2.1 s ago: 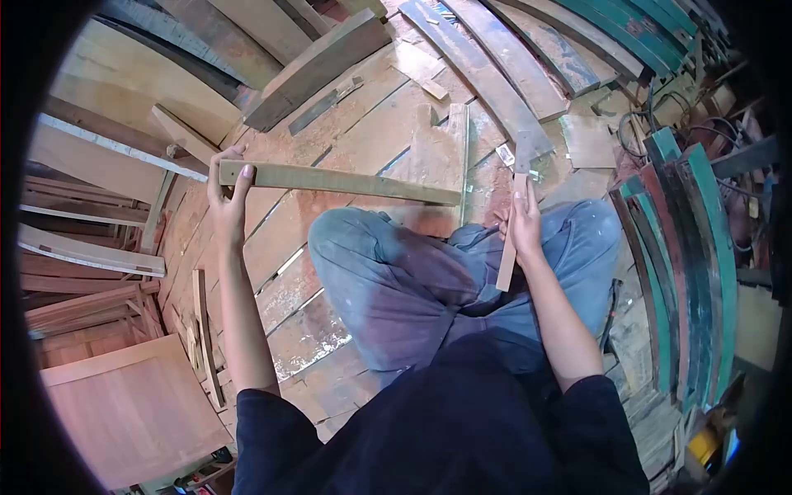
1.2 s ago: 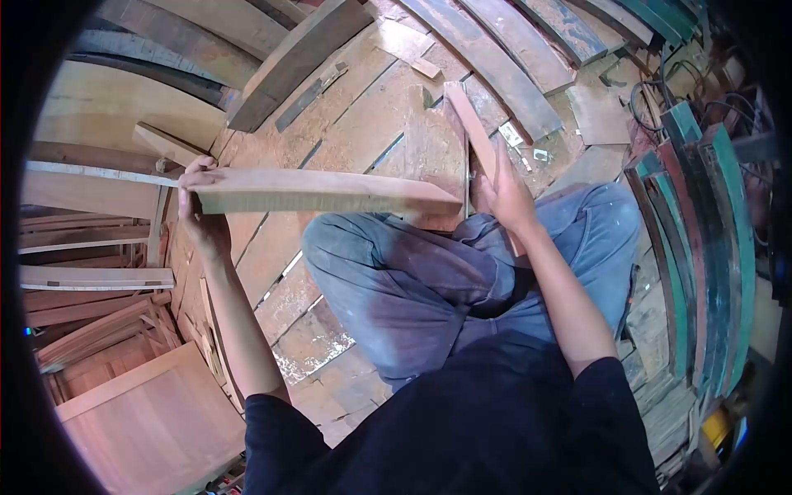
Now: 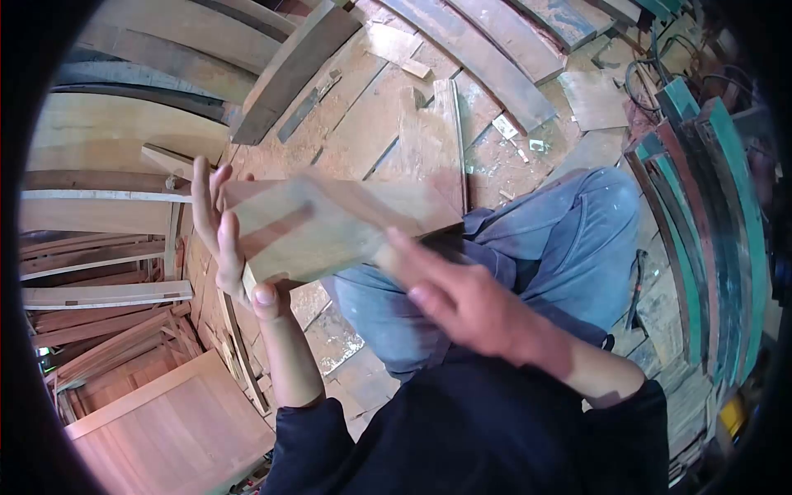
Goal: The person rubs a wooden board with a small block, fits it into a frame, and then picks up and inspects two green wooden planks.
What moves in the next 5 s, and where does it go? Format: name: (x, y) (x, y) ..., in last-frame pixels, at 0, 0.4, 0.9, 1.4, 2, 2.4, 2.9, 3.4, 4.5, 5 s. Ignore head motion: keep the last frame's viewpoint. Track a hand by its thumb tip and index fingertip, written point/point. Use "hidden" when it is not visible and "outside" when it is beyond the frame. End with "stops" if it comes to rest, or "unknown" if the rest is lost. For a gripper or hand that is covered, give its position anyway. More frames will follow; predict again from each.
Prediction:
light wooden board: (328, 231) (333, 256) (339, 261) (315, 236) (277, 226) (300, 211) (308, 204) (319, 209) (320, 213) (317, 227)
wooden sanding stick: (386, 247) (408, 257) (493, 249) (511, 203) (471, 162) (471, 162) (490, 149) (451, 195) (439, 180) (471, 167)
left hand: (262, 306)/(217, 198) (264, 316)/(213, 224) (249, 327)/(193, 274) (222, 292)/(188, 232) (210, 284)/(199, 211) (209, 276)/(199, 215) (199, 262)/(197, 190) (221, 239)/(211, 220) (228, 253)/(214, 232) (255, 274)/(220, 235)
right hand: (417, 293)/(402, 237) (436, 290)/(420, 234) (480, 246)/(474, 210) (505, 197)/(504, 164) (285, 281)/(264, 201) (368, 208)/(365, 170) (491, 173)/(506, 136) (453, 200)/(455, 162) (444, 202)/(445, 161) (480, 181)/(479, 146)

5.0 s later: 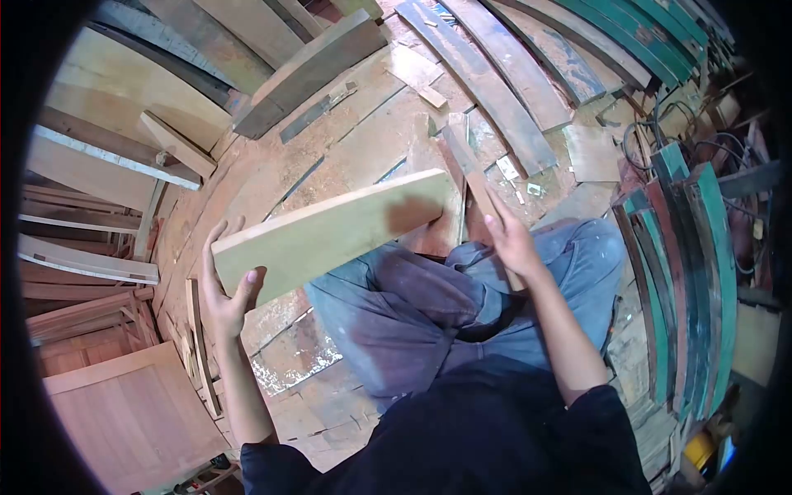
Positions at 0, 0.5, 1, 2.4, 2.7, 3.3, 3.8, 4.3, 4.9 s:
light wooden board: (332, 233) (341, 237) (370, 242) (417, 161) (405, 206) (305, 229) (322, 218) (317, 232) (291, 257)
wooden sanding stick: (483, 200) (478, 220) (508, 230) (566, 242) (503, 230) (429, 232) (365, 265) (374, 253) (441, 242)
left hand: (259, 270)/(224, 222) (287, 275)/(229, 192) (302, 275)/(229, 176) (377, 150)/(350, 84) (283, 155)/(323, 104) (294, 206)/(254, 78) (278, 233)/(235, 119) (259, 262)/(201, 144) (267, 267)/(217, 156)
right hand: (487, 215)/(492, 182) (483, 244)/(473, 210) (502, 245)/(498, 213) (561, 259)/(569, 229) (500, 247)/(502, 211) (444, 255)/(431, 211) (411, 285)/(390, 223) (409, 268)/(388, 216) (438, 251)/(428, 211)

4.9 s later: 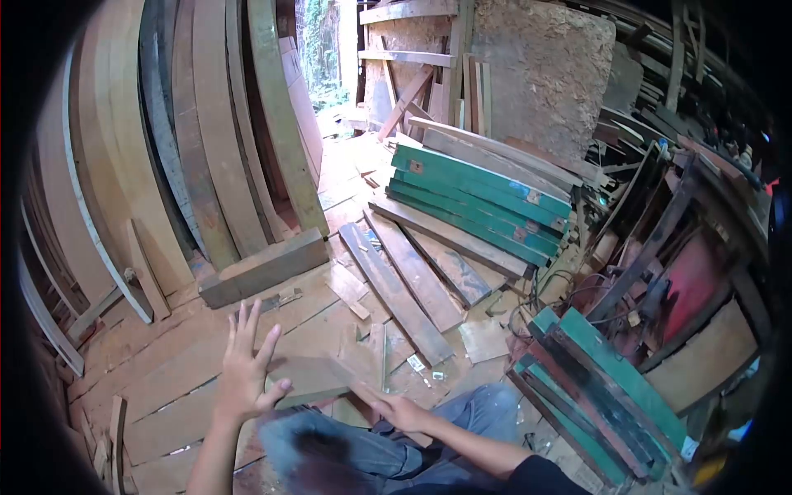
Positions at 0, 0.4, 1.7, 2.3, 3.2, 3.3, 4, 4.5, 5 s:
light wooden board: (309, 377) (316, 376) (332, 369) (347, 368) (348, 360) (327, 372) (331, 365) (336, 367) (322, 371)
wooden sanding stick: (371, 397) (380, 392) (397, 391) (366, 383) (360, 385) (369, 389) (347, 398) (366, 392) (392, 397)
left hand: (294, 381)/(280, 324) (301, 375)/(289, 318) (309, 371)/(298, 313) (316, 354)/(307, 301) (311, 360)/(312, 320) (305, 363)/(305, 323) (305, 362)/(300, 315) (314, 344)/(316, 308) (312, 353)/(318, 315)
right hand: (369, 407)/(361, 383) (379, 402)/(372, 382) (392, 398)/(383, 379) (380, 398)/(364, 377) (374, 398)/(355, 367) (378, 405)/(365, 378) (362, 415)/(349, 384) (375, 404)/(365, 370) (395, 419)/(388, 389)

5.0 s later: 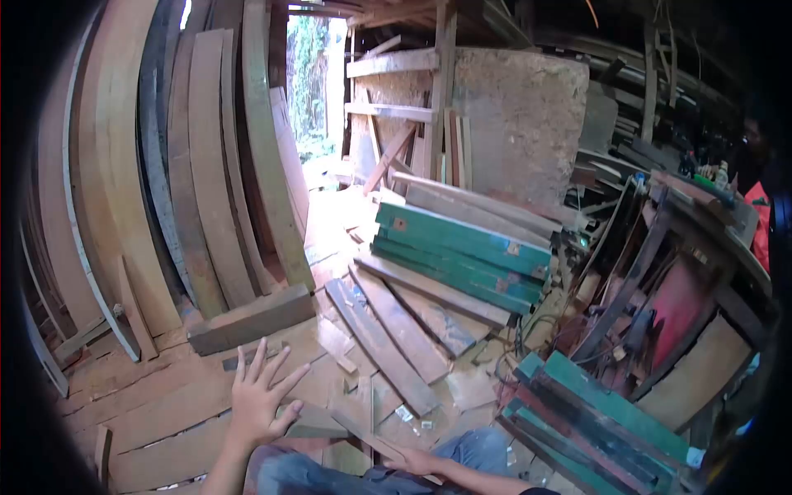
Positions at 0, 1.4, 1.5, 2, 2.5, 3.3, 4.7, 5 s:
light wooden board: (314, 421) (295, 435) (294, 433) (281, 437) (283, 442) stops
wooden sanding stick: (381, 445) (366, 442) (362, 443) (361, 442) (392, 435) (386, 426) (395, 448) (391, 434)
left hand: (304, 404)/(309, 371) (294, 403)/(297, 370) (297, 406)/(301, 374) (290, 405)/(295, 374) (292, 405)/(292, 375) (302, 398)/(291, 362) (294, 397)/(286, 354) (296, 397)/(288, 355)
right hand: (385, 465)/(377, 438) (396, 465)/(383, 436) (383, 474)/(368, 437) (376, 470)/(358, 435) (401, 457)/(393, 435) (392, 445)/(385, 417) (407, 450)/(393, 432) (394, 450)/(388, 433)

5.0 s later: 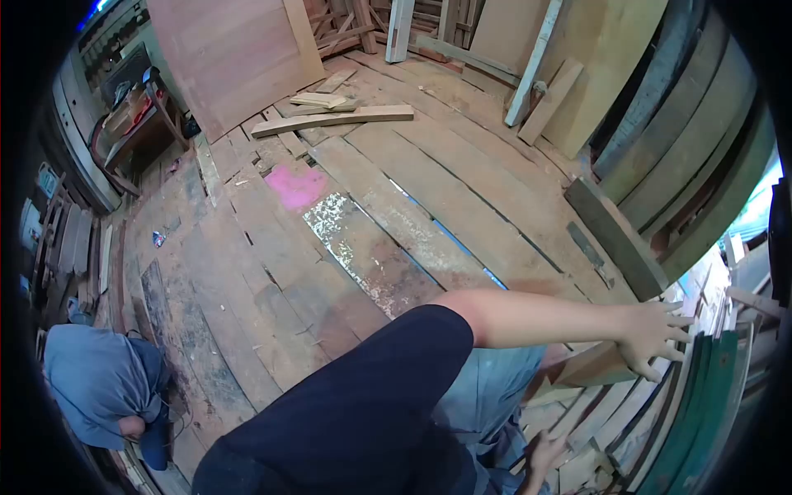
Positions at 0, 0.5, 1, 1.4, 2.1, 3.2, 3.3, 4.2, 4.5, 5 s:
light wooden board: (592, 368) (589, 365) (593, 368) (608, 373) (612, 372) (633, 390) (638, 393) (650, 389) (657, 395) (647, 399)
wooden sanding stick: (563, 427) (553, 425) (571, 426) (598, 433) (552, 424) (592, 439) (585, 429) (571, 409) (593, 409) (568, 411)
left hand: (654, 381)/(682, 357) (641, 376)/(681, 343) (679, 374)/(700, 330) (681, 382)/(706, 336) (682, 382)/(709, 332) (682, 397)/(715, 362) (683, 396)/(716, 364) (683, 378)/(711, 348) (687, 389)/(714, 362) (680, 376)/(705, 344)
right hand: (547, 432)/(563, 424) (542, 428)/(567, 414) (550, 433)/(571, 419) (569, 444)/(594, 426) (532, 440)/(559, 426) (569, 442)/(595, 422) (562, 433)/(594, 419) (541, 428)/(575, 412) (567, 426)/(605, 411) (546, 420)/(582, 407)

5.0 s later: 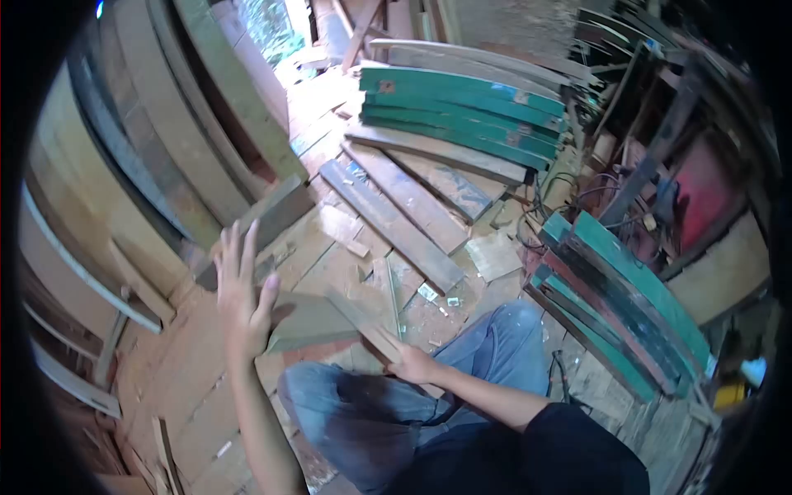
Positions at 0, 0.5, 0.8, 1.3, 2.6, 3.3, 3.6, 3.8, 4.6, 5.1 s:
light wooden board: (309, 322) (328, 325) (339, 316) (352, 305) (332, 319) (328, 320) (324, 315) (323, 314) (327, 308) (335, 305)
wooden sanding stick: (381, 343) (407, 349) (390, 344) (409, 345) (409, 346) (354, 337) (355, 340) (398, 347) (397, 348) (404, 347)
left hand: (279, 276)/(253, 225) (273, 275)/(254, 226) (299, 261)/(281, 211) (311, 243)/(299, 197) (265, 273)/(237, 219) (285, 267)/(257, 214) (281, 264)/(256, 213) (282, 267)/(258, 215) (296, 248)/(273, 196) (309, 245)/(289, 190)
right hand: (390, 370)/(380, 324) (407, 371)/(389, 328) (400, 371)/(385, 325) (410, 368)/(399, 323) (404, 368)/(384, 322) (381, 377)/(365, 325) (382, 379)/(365, 326) (398, 369)/(386, 327) (399, 374)/(395, 330) (408, 365)/(401, 326)

